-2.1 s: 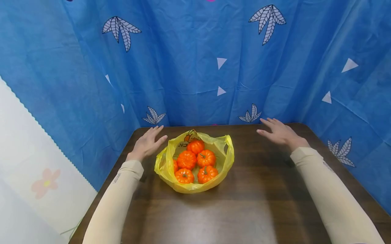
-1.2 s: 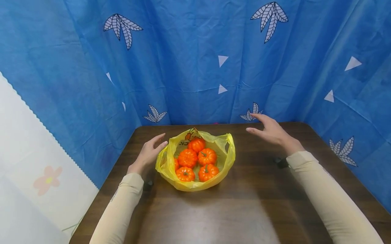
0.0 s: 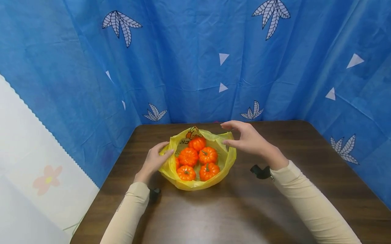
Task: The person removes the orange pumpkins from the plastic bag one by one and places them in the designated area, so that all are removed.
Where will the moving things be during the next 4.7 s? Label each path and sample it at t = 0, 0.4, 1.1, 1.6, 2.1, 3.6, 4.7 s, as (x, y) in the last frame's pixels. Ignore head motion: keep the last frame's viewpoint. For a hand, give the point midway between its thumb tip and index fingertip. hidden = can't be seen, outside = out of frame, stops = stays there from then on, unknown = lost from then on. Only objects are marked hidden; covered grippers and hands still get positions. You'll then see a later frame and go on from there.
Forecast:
small orange pumpkin: (210, 172) (210, 172) (210, 172) (210, 172) (210, 172) (210, 173) (213, 160)
right hand: (222, 135) (211, 147) (209, 159) (212, 163) (213, 167) (212, 175) (217, 160)

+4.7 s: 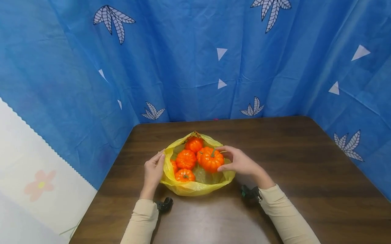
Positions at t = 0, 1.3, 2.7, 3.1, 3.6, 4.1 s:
small orange pumpkin: (211, 161) (244, 137) (254, 144) stops
right hand: (216, 160) (250, 137) (259, 144) (259, 144) (262, 142) (264, 133)

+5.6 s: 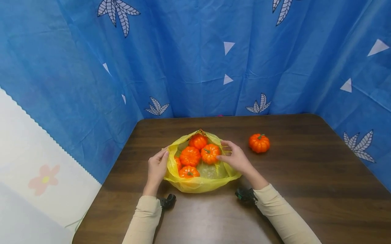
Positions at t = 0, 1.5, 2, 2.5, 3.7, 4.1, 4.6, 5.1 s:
small orange pumpkin: (211, 154) (211, 154) (210, 155) (211, 155) (213, 158) (212, 156) (217, 150) (225, 143)
right hand: (219, 150) (218, 156) (218, 157) (216, 156) (218, 157) (219, 156) (224, 150) (232, 144)

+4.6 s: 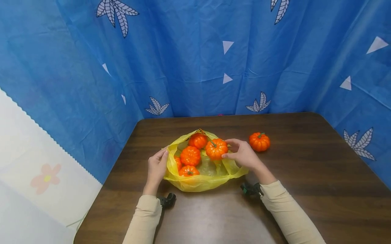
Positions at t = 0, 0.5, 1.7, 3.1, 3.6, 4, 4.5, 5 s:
small orange pumpkin: (216, 149) (224, 142) (249, 130) (268, 128) (274, 130) (277, 132) (279, 135) (281, 138)
right hand: (223, 149) (231, 143) (258, 131) (277, 128) (283, 130) (287, 132) (289, 136) (292, 139)

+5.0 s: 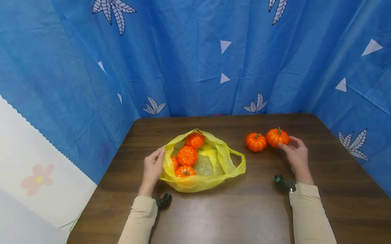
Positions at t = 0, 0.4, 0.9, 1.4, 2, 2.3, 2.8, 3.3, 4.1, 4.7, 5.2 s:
right hand: (288, 139) (288, 141) (286, 142) (285, 143) (287, 142) (289, 140) (290, 134) (281, 128) (253, 128) (225, 141) (206, 152)

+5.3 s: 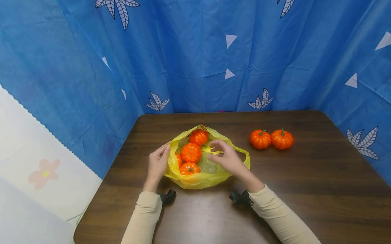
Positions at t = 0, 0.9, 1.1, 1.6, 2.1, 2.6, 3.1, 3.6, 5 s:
small orange pumpkin: (190, 170) (190, 170) (190, 170) (190, 171) (190, 172) (190, 172) (190, 172) (191, 170) (204, 153)
right hand: (208, 151) (196, 166) (194, 168) (192, 172) (192, 173) (193, 174) (193, 174) (194, 173) (209, 153)

